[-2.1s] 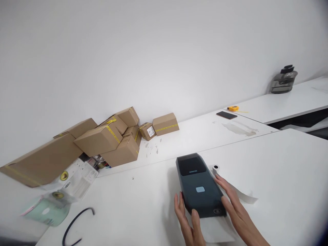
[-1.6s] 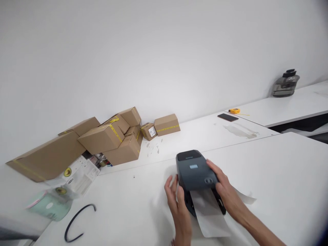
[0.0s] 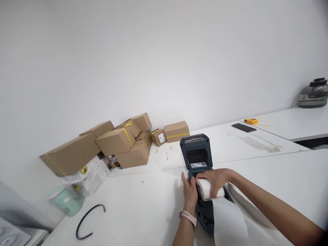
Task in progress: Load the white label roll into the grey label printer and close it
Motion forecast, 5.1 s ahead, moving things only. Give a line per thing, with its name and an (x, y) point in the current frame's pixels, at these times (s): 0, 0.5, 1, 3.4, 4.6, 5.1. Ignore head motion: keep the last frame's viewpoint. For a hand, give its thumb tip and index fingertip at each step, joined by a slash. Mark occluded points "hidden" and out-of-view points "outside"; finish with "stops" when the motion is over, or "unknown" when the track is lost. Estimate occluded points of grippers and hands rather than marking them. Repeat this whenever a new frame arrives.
grey label printer: (207, 189) (207, 189) (207, 189) (207, 189) (207, 189) (211, 196)
large white label roll: (209, 189) (233, 181) (257, 174) (225, 169) stops
small white label roll: (232, 184) (232, 184) (232, 184) hidden (211, 194) (211, 194)
left hand: (191, 177)/(182, 173) (192, 177)/(183, 173) (192, 176)/(183, 173) (198, 177)/(192, 172) unknown

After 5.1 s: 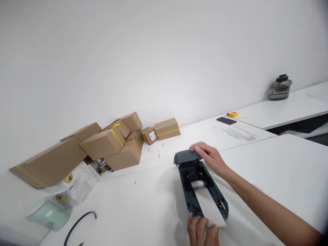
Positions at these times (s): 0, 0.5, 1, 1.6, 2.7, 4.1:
right hand: (196, 148)/(191, 152) (214, 197)/(214, 178) (215, 197)/(211, 192) (215, 197)/(209, 187) (207, 199)/(202, 195) (195, 160)/(189, 160)

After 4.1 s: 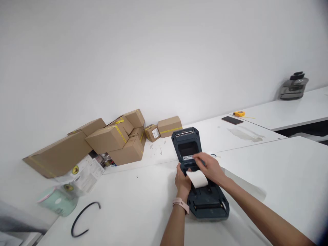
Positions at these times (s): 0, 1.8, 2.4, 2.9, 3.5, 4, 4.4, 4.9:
large white label roll: (214, 158) (214, 158) (214, 160) (210, 161) (196, 178) stops
small white label roll: (197, 178) (226, 174) (223, 175) stops
left hand: (189, 170)/(182, 163) (184, 169)/(180, 162) (184, 169)/(176, 161) (183, 169)/(176, 162) (182, 169)/(175, 163) (184, 170)/(180, 165) unknown
right hand: (197, 158)/(191, 158) (228, 177)/(222, 172) (217, 165)/(209, 155) (213, 170)/(202, 159) (201, 189)/(190, 174) (197, 188)/(188, 171) (193, 152)/(191, 153) (205, 148)/(197, 152)

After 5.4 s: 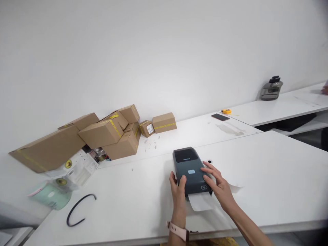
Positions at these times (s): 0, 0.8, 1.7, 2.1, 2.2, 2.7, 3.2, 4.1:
left hand: (182, 175)/(172, 172) (183, 176)/(178, 174) (200, 196)/(205, 211) (180, 195)/(185, 200) (177, 186)/(174, 182) (181, 183)/(174, 177) (173, 158)/(172, 156) (176, 160)/(169, 156)
right hand: (205, 176)/(201, 170) (207, 177)/(207, 167) (206, 179)/(199, 172) (196, 181)/(191, 175) (195, 179)/(190, 176) (210, 183)/(207, 170) (189, 138)/(187, 128) (186, 174)/(179, 163)

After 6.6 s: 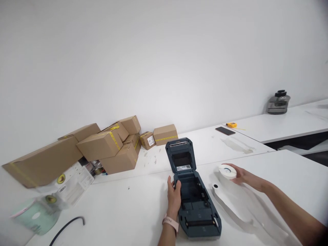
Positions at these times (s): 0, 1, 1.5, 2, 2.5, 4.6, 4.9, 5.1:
large white label roll: (228, 176) (209, 173) stops
small white label roll: (216, 189) (216, 189) (210, 192) (213, 195) (208, 207) hidden (192, 194) (192, 194)
left hand: (177, 180)/(170, 177) (178, 181)/(171, 177) (178, 181)/(171, 177) (178, 181)/(171, 177) (178, 181)/(171, 178) (201, 226)/(208, 230) (199, 242)/(207, 242) (201, 245)/outside
right hand: (232, 180)/(221, 166) (223, 189)/(217, 188) (216, 198)/(209, 192) (214, 200)/(207, 194) (210, 204)/(201, 198) unknown

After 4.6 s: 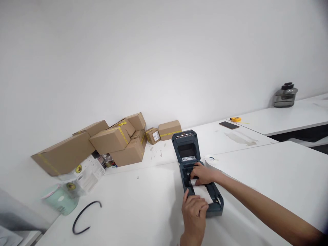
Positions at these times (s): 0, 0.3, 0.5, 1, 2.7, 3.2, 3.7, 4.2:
grey label printer: (197, 178) (197, 178) (198, 178) (200, 177) (199, 186) (199, 186) (199, 181) (198, 179)
left hand: (205, 202)/(211, 206) (203, 213)/(211, 214) (205, 215)/(212, 216) (206, 218)/(210, 219) (214, 216)/(220, 231) unknown

